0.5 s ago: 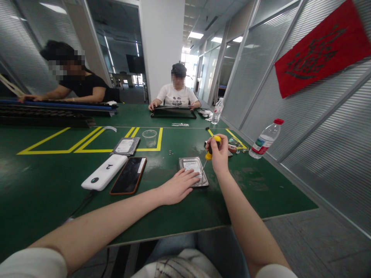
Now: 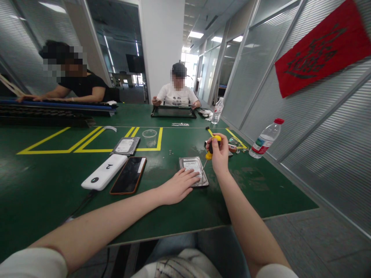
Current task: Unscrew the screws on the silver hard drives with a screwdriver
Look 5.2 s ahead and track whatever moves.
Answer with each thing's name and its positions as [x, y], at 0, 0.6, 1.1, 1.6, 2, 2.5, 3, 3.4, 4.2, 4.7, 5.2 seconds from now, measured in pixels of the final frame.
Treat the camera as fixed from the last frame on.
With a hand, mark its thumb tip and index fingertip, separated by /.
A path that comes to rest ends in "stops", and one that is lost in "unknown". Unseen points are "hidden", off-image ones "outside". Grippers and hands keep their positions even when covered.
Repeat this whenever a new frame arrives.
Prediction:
right hand: [214, 138]/[214, 136] [223, 138]/[216, 134] [217, 137]/[213, 138] [214, 138]/[212, 137] [218, 138]/[211, 135] [219, 138]/[211, 135] [208, 140]/[209, 142] [215, 138]/[205, 136] [213, 138]/[209, 137] [211, 139]/[208, 133] [211, 139]/[213, 137]

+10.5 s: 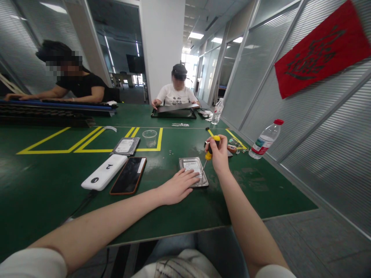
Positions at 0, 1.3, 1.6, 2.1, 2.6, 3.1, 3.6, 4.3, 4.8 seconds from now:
yellow and black screwdriver: [210, 151] [198, 155] [198, 155] [198, 155] [198, 155] [194, 156] [187, 156] [192, 156] [191, 155]
left hand: [192, 189]/[201, 179] [181, 177]/[183, 158] [182, 177]/[184, 159] [181, 177]/[186, 163] [181, 177]/[187, 162] [189, 181]/[187, 163] [192, 182]/[189, 163] stops
right hand: [212, 139]/[215, 139] [202, 143]/[204, 141] [201, 144]/[204, 141] [202, 144]/[204, 141] [202, 144]/[204, 141] [195, 146]/[195, 140] [185, 146]/[187, 140] [194, 144]/[195, 143] [192, 143]/[196, 141]

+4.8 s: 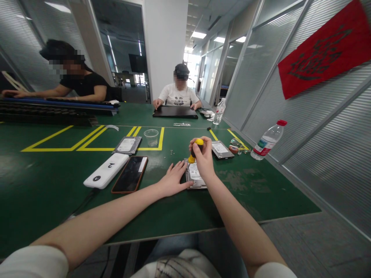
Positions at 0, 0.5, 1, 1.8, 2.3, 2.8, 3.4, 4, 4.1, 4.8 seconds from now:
right hand: [194, 143]/[198, 141] [194, 143]/[195, 140] [193, 143]/[192, 140] [203, 140]/[194, 138] [201, 139]/[190, 140] [199, 140]/[191, 139] [199, 141]/[192, 137] stops

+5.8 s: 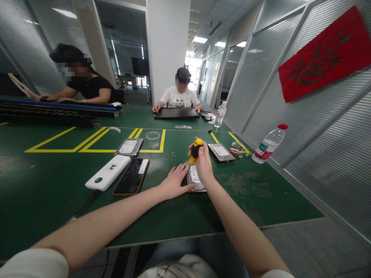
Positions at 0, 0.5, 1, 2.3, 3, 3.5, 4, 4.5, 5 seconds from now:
right hand: [201, 146]/[195, 139] [194, 148]/[198, 145] [194, 148]/[197, 146] [198, 146]/[196, 143] [200, 146]/[194, 144] [199, 145]/[193, 143] [202, 145]/[196, 143] stops

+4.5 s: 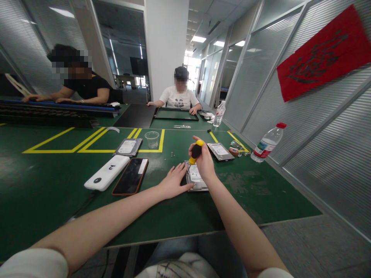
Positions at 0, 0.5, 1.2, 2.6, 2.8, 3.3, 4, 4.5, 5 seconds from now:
yellow and black screwdriver: [194, 156] [195, 155] [198, 159] [196, 162] [193, 161] [193, 161] [195, 160] [195, 162] [196, 163]
right hand: [202, 143]/[194, 142] [200, 144]/[194, 142] [205, 143]/[200, 145] [194, 148]/[197, 145] [194, 147]/[190, 145] [198, 146]/[194, 147] [203, 144]/[194, 141] [203, 144]/[192, 145] [208, 142]/[195, 151]

